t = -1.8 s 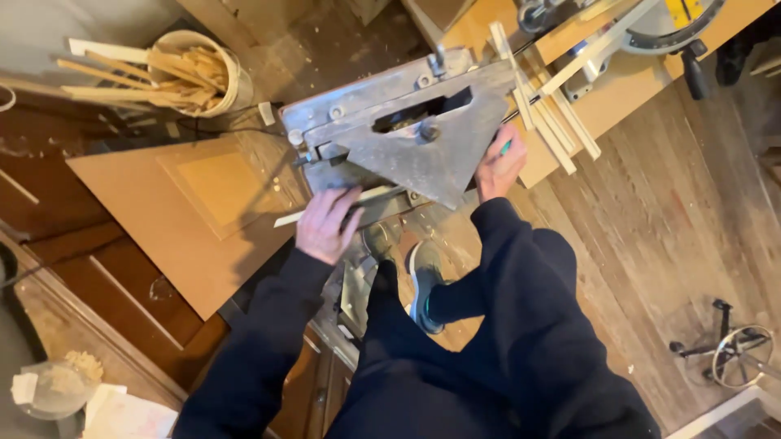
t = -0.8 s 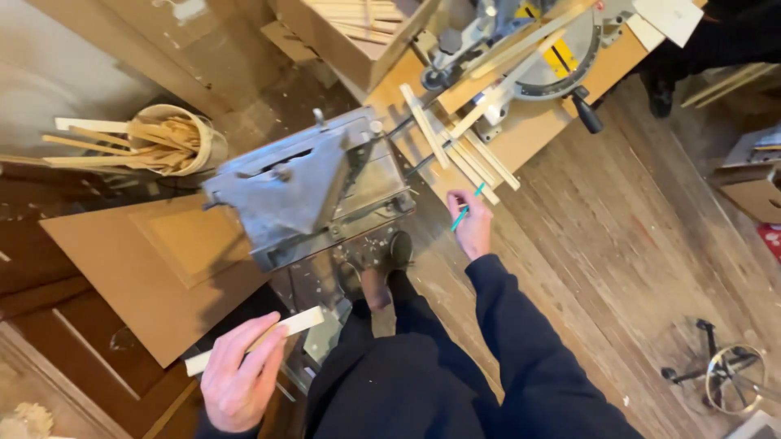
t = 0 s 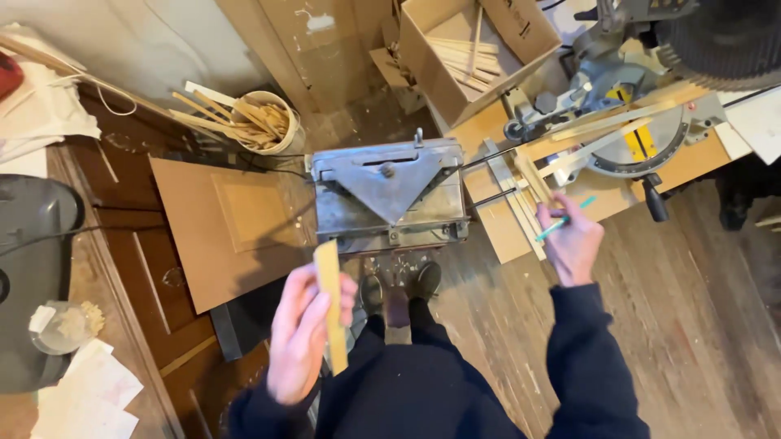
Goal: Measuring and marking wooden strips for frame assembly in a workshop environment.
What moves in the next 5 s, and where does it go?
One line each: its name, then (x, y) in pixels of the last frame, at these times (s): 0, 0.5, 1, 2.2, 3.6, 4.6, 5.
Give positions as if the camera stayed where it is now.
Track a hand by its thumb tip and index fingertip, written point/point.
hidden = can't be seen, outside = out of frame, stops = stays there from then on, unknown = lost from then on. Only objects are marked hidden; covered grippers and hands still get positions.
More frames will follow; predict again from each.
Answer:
teal pencil: (566, 218) (605, 230) (511, 167) (472, 178) (619, 269) (601, 168) (663, 254)
short mitered wooden strip: (331, 307) (422, 235) (412, 153) (412, 150) (468, 62) stops
short mitered wooden strip: (537, 185) (537, 184) (460, 122) (424, 139) (571, 261) (507, 259) (539, 254)
longer pale wooden strip: (594, 145) (594, 145) (594, 145) (594, 145) (594, 145) (590, 165) (626, 244)
left hand: (324, 296)/(329, 267) (429, 237)/(428, 191) (414, 146)/(414, 102) (413, 163)/(415, 121) (574, 176)/(555, 155) (518, 247)/(526, 236) (566, 260)/(569, 237)
right hand: (540, 207)/(553, 194) (566, 201)/(575, 146) (455, 153)/(456, 139) (414, 180)/(433, 171) (587, 258)/(593, 258) (596, 172)/(585, 162) (619, 249)/(631, 230)

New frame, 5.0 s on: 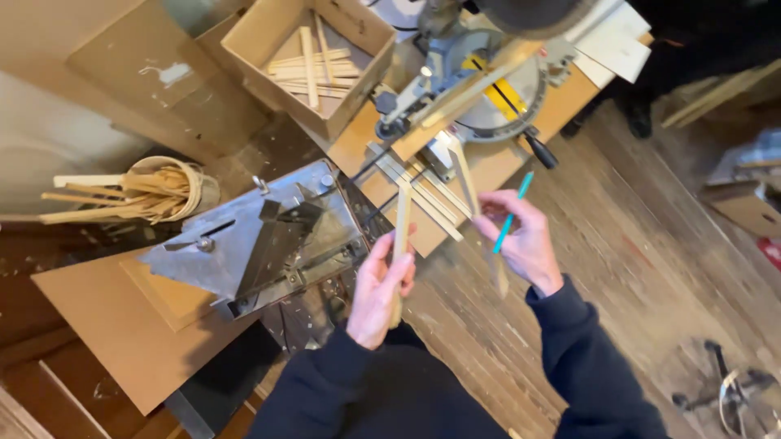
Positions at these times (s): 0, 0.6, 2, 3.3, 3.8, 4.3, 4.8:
teal pencil: (512, 212) (461, 338) (459, 384) (451, 354) (455, 347) (457, 339) (458, 334)
short mitered wooden strip: (400, 250) (395, 335) (388, 374) (381, 290) (379, 271) (394, 254) (399, 248)
longer pale wooden strip: (477, 213) (439, 356) (428, 403) (405, 332) (405, 316) (413, 306) (416, 302)
left hand: (410, 255)/(413, 228) (402, 369)/(419, 362) (383, 422)/(401, 412) (387, 245)/(387, 209) (386, 226)/(389, 190) (404, 205)/(404, 171) (410, 198)/(403, 159)
right hand: (474, 220)/(478, 198) (429, 332)/(420, 303) (421, 395)/(416, 346) (413, 365)/(407, 319) (413, 357)/(408, 324) (417, 352)/(411, 319) (419, 345)/(413, 311)

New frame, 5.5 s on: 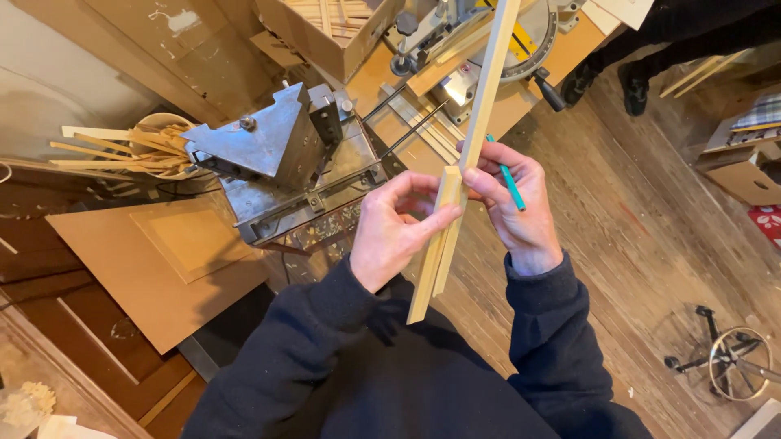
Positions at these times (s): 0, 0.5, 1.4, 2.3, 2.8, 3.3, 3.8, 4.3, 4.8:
teal pencil: (506, 174) (469, 200) (506, 41) (491, 165) (472, 164) stops
short mitered wooden strip: (434, 245) (374, 248) (407, 159) (405, 172) (393, 187) (389, 190) stops
longer pale wooden strip: (475, 140) (451, 151) (434, 94) (429, 121) (418, 148) stops
medium pale wooden strip: (456, 41) (456, 41) (456, 41) (475, 111) (439, 122) (430, 129) (432, 130) (434, 133) (436, 138)
left hand: (457, 212)/(447, 188) (394, 205)/(390, 190) (418, 117)/(428, 117) (422, 120)/(428, 124) (419, 138)/(425, 139) (419, 142)/(422, 141) (419, 145)/(422, 146) stops
right hand: (473, 174)/(465, 145) (438, 200)/(432, 178) (490, 26)/(492, 36) (474, 146)/(468, 135) (438, 153)/(440, 144) (426, 152)/(435, 141) (428, 154)/(436, 139) stops

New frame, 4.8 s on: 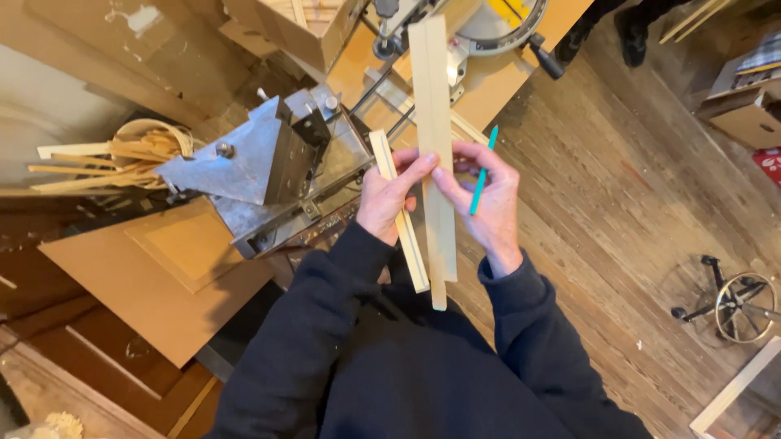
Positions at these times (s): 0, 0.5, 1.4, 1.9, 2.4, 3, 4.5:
teal pencil: (483, 171) (492, 171) (511, 26) outside (513, 7) (491, 118) outside
short mitered wooden strip: (399, 211) (424, 210) (472, 151) (471, 137) (479, 126) (422, 142) hidden
longer pale wooden strip: (427, 166) (445, 160) (479, 117) (463, 100) (485, 30) (467, 36) (467, 36)
medium pale wooden strip: (444, 149) (451, 141) (460, 39) (438, 14) stops
left hand: (429, 159)/(432, 158) (445, 158)/(442, 153) (451, 114)/(450, 112) (454, 100)/(455, 101) (457, 94)/(453, 92) (399, 140)/(392, 137) outside
right hand: (434, 171)/(445, 145) (455, 170)/(460, 145) (485, 39)/(478, 30) (464, 10)/outside (500, 25)/(491, 16) (471, 150)/(459, 126) (770, 9)/(763, 5)

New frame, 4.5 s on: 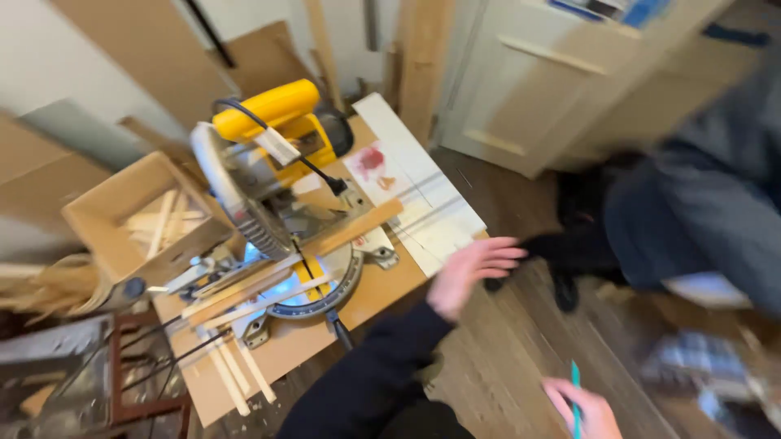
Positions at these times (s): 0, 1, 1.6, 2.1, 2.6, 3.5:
teal pencil: (575, 399) (526, 219) (602, 266) (668, 306) (689, 196) (386, 337)
very long wooden molding strip: hidden hidden hidden outside (734, 88) (146, 406)
left hand: (480, 240)/(511, 241) (702, 79)/(709, 66) outside outside (742, 89)/(767, 62) outside
right hand: (551, 395)/(550, 385) (515, 227)/(505, 225) unknown

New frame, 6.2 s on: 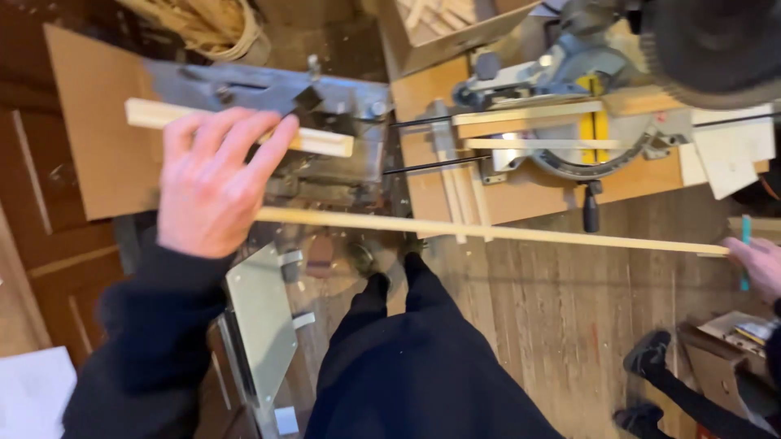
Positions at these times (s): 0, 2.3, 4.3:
very long wooden molding strip: (488, 232) (529, 164) (517, 165)
left hand: (268, 160)/(292, 121) (359, 179)/(362, 157) (351, 178)/(353, 159)

